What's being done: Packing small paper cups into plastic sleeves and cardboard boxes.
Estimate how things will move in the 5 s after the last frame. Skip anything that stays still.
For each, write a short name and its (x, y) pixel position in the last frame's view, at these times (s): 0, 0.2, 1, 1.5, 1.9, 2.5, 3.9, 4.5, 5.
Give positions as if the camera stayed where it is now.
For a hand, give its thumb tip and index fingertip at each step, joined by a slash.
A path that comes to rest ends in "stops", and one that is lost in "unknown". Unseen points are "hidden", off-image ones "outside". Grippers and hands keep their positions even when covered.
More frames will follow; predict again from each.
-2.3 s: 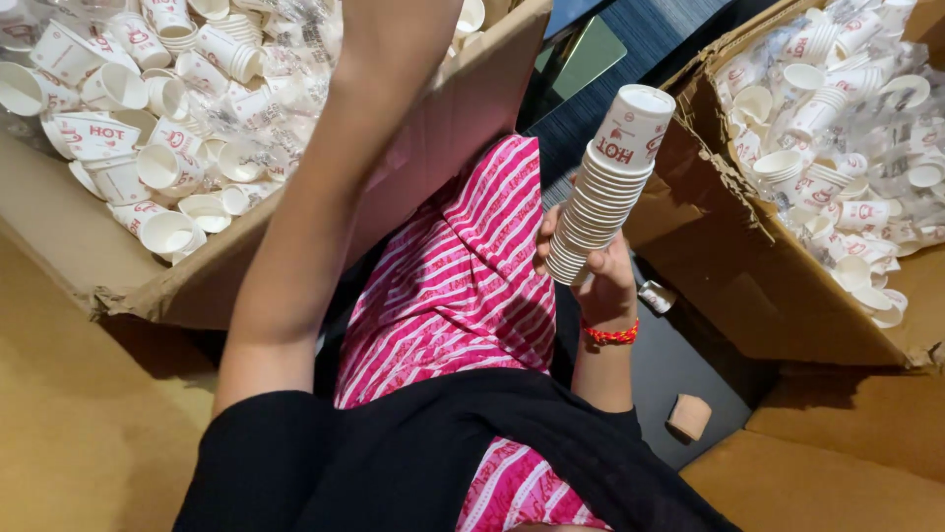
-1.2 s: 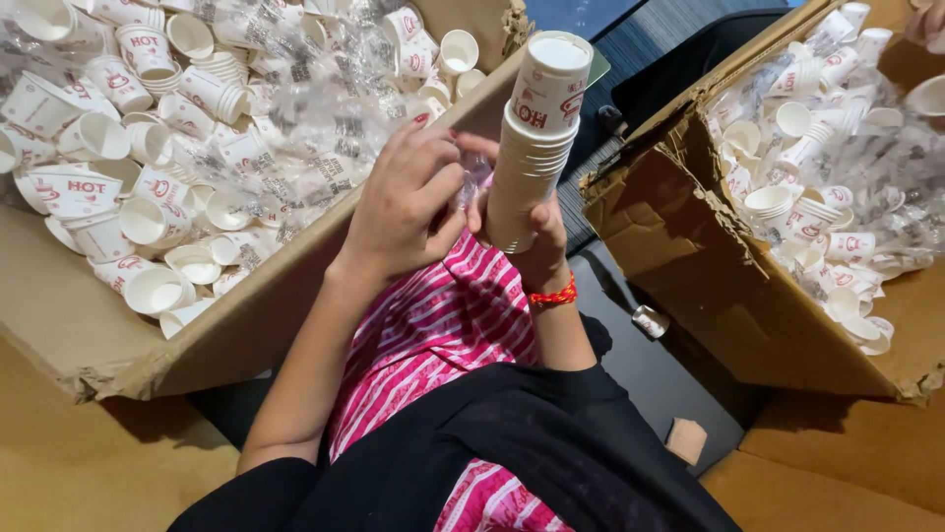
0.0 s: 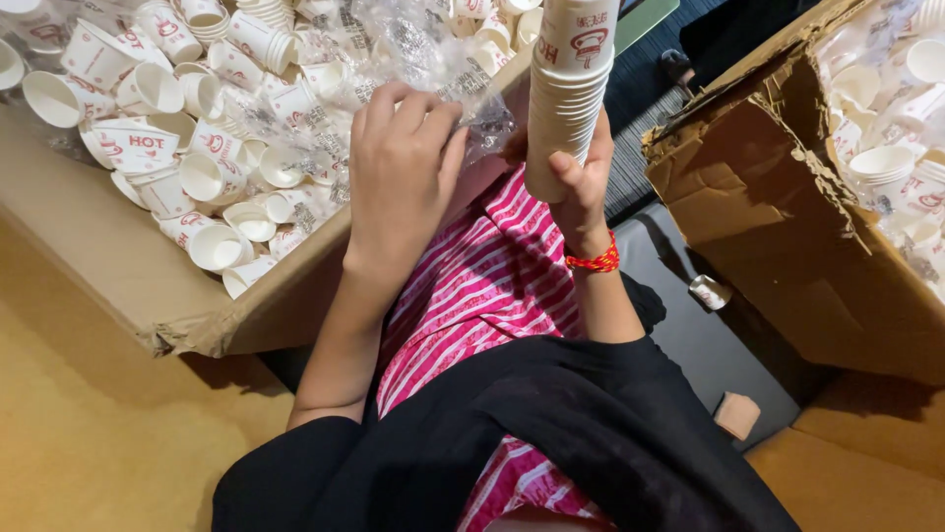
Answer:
tall stack of white paper cups: (569, 92) (536, 114) (505, 177) (512, 167) (524, 168) (539, 189) (678, 263) (643, 242) (610, 217)
clear printed plastic sleeve: (450, 96) (446, 92) (427, 62) (425, 60) (449, 53) (494, 65) (623, 196) (629, 225) (580, 220)
left hand: (467, 138)/(457, 109) (451, 107)/(445, 97) (455, 125)/(449, 114) (460, 130)/(450, 127) (493, 130)/(471, 124) (496, 131)/(489, 119) (628, 229)/(624, 228) (617, 249)/(621, 207) (588, 241)/(579, 202)
right hand: (556, 157)/(551, 94) (535, 189)/(539, 117) (514, 230)/(527, 169) (511, 221)/(536, 160) (537, 246)/(554, 154) (522, 260)/(569, 153) (711, 308)/(698, 248) (683, 267)/(665, 235) (674, 217)/(693, 195)

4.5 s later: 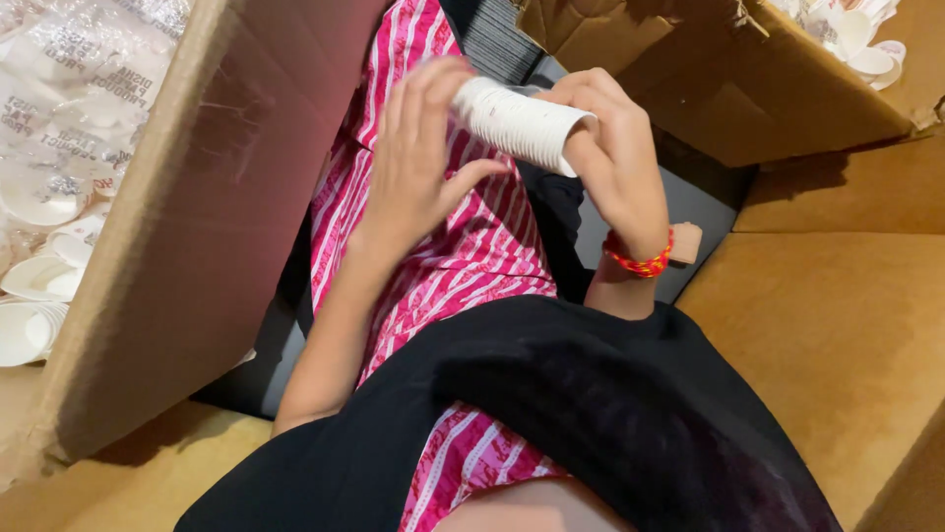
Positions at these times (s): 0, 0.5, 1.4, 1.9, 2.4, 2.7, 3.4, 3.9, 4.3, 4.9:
tall stack of white paper cups: (520, 126) (478, 106) (424, 111) (423, 97) (417, 126) (473, 225) (447, 81) (415, 135) (408, 146) (465, 236)
clear printed plastic sleeve: (495, 112) (445, 125) (419, 164) (419, 154) (415, 199) (481, 253) (452, 52) (432, 74) (409, 136) (473, 247)
left hand: (493, 148)/(473, 95) (467, 146)/(433, 103) (457, 205)/(404, 111) (454, 191)/(411, 119) (466, 197)/(403, 93) (420, 188)/(350, 91) (391, 158)/(342, 94) (468, 173)/(408, 77) (458, 177)/(350, 56) (384, 152)/(393, 128)
right hand: (575, 138)/(542, 106) (529, 87)/(545, 44) (453, 198)/(468, 77) (428, 185)/(448, 154) (455, 113)/(473, 114) (490, 70)/(499, 80) outside outside (424, 151)/(424, 124) (447, 99)/(448, 132)

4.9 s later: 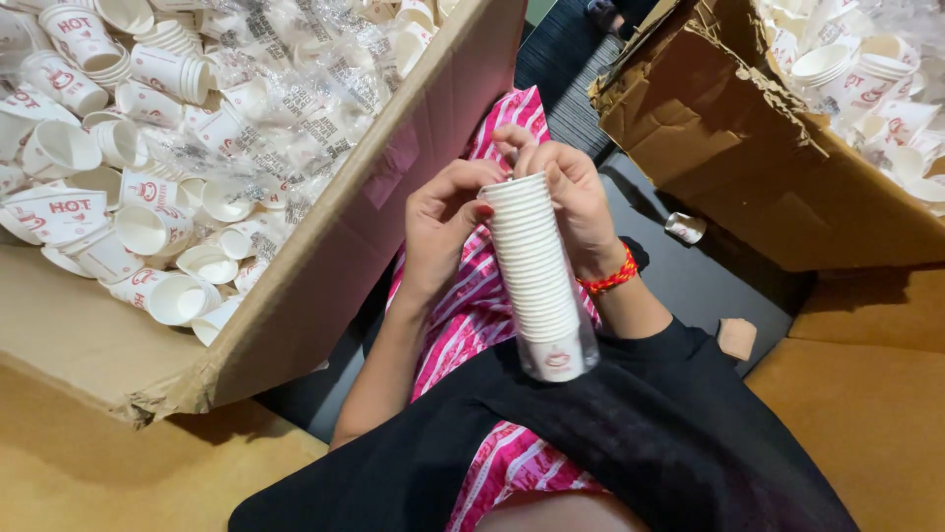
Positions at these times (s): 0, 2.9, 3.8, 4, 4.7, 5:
short stack of white paper cups: hidden hidden hidden hidden (193, 122) (138, 235)
left hand: (489, 201)/(497, 186) (188, 258)/(134, 223) (185, 277)/(125, 238) (202, 269)/(152, 235) (192, 272)/(89, 229) (193, 269)/(40, 225)
right hand: (548, 171)/(538, 196) (252, 106)/(229, 98) (232, 175)/(230, 156) (348, 151)/(345, 127) (253, 125)/(187, 108) (183, 223)/(92, 226)

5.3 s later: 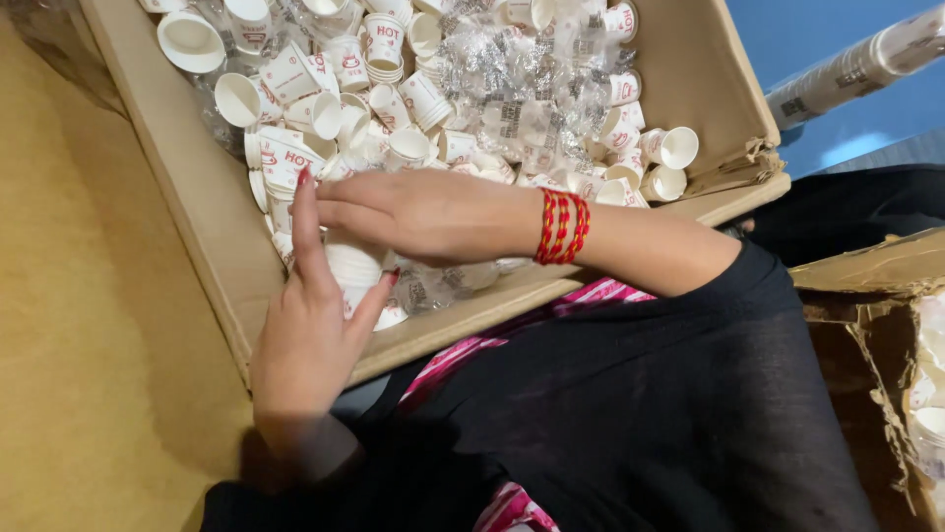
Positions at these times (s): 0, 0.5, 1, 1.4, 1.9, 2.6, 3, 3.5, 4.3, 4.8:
tall stack of white paper cups: (351, 284) (350, 270) (343, 267) (349, 272) (348, 271) (332, 260) (326, 262) (345, 257) (347, 242) (307, 232)
short stack of white paper cups: hidden hidden hidden (388, 140) (385, 106) (365, 112) (334, 218) hidden hidden hidden
short stack of white paper cups: hidden hidden hidden hidden hidden hidden hidden (426, 95) (375, 168) (313, 168)
left hand: (386, 277)/(298, 184) (374, 278)/(338, 203) (371, 279)/(334, 197) (372, 285)/(340, 202) (373, 286)/(337, 204) (376, 272)/(266, 181) (375, 271)/(256, 174) (367, 272)/(326, 185) (382, 272)/(284, 169) (363, 262)/(240, 184)
right hand: (383, 232)/(329, 208) (431, 120)/(414, 116) (423, 152)/(400, 97) (419, 162)/(404, 111) (401, 112)/(414, 93) (394, 97)/(420, 107) (378, 225)/(306, 190) (430, 132)/(412, 99) (379, 186)/(340, 158) (374, 58)/(321, 73)

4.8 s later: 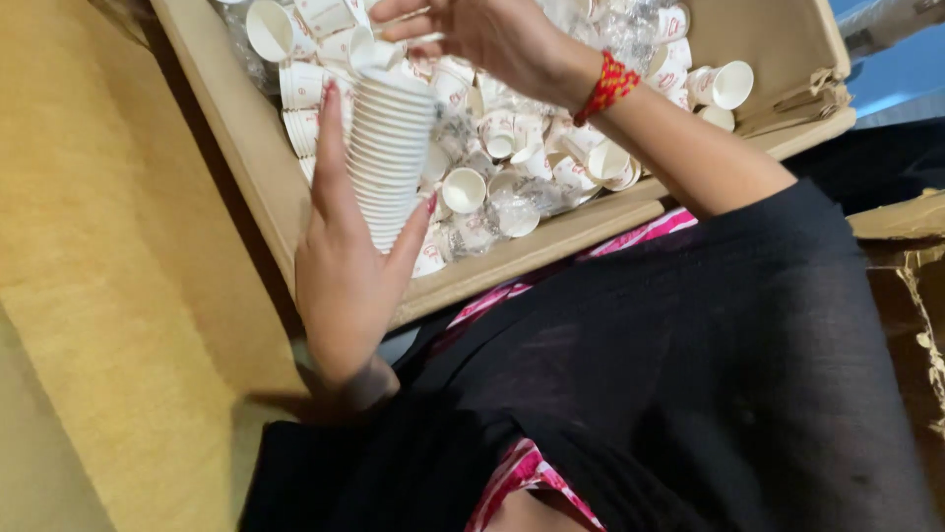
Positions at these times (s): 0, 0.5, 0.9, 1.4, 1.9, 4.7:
tall stack of white paper cups: (384, 166) (382, 157) (400, 183) (408, 177) (421, 187) (340, 142)
small white paper cup with red print: hidden (477, 12) outside (427, 96) hidden hidden
small white paper cup with red print: hidden hidden (480, 203) (470, 211) (470, 41) hidden
left hand: (432, 201)/(327, 108) (432, 200)/(310, 101) (445, 218)/(339, 109) (448, 225)/(349, 116) (451, 235)/(379, 123) (413, 208)/(273, 138)
right hand: outside/(388, 6) (450, 72)/(445, 20) outside (452, 201)/(440, 161) (470, 37)/(448, 25) unknown

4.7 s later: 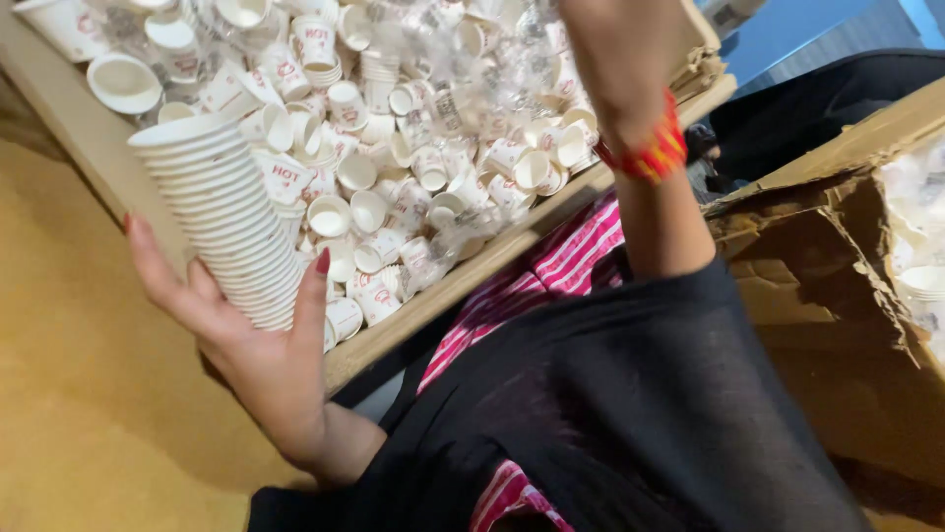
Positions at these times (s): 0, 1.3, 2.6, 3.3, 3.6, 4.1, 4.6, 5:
tall stack of white paper cups: (229, 229) (374, 314) (617, 396) (774, 353) (754, 335) (613, 304) (597, 269) (577, 327)
clear printed plastic sleeve: hidden (624, 186) (717, 313) (685, 258) (617, 197) (547, 191) (542, 175) (544, 180)
left hand: (325, 267)/(155, 247) (475, 389)/(294, 305) (650, 399)/(665, 365) (670, 320)/(682, 258) (649, 297)/(627, 231) (536, 235)/(540, 218) (558, 241)/(577, 212) (571, 287)/(612, 258)

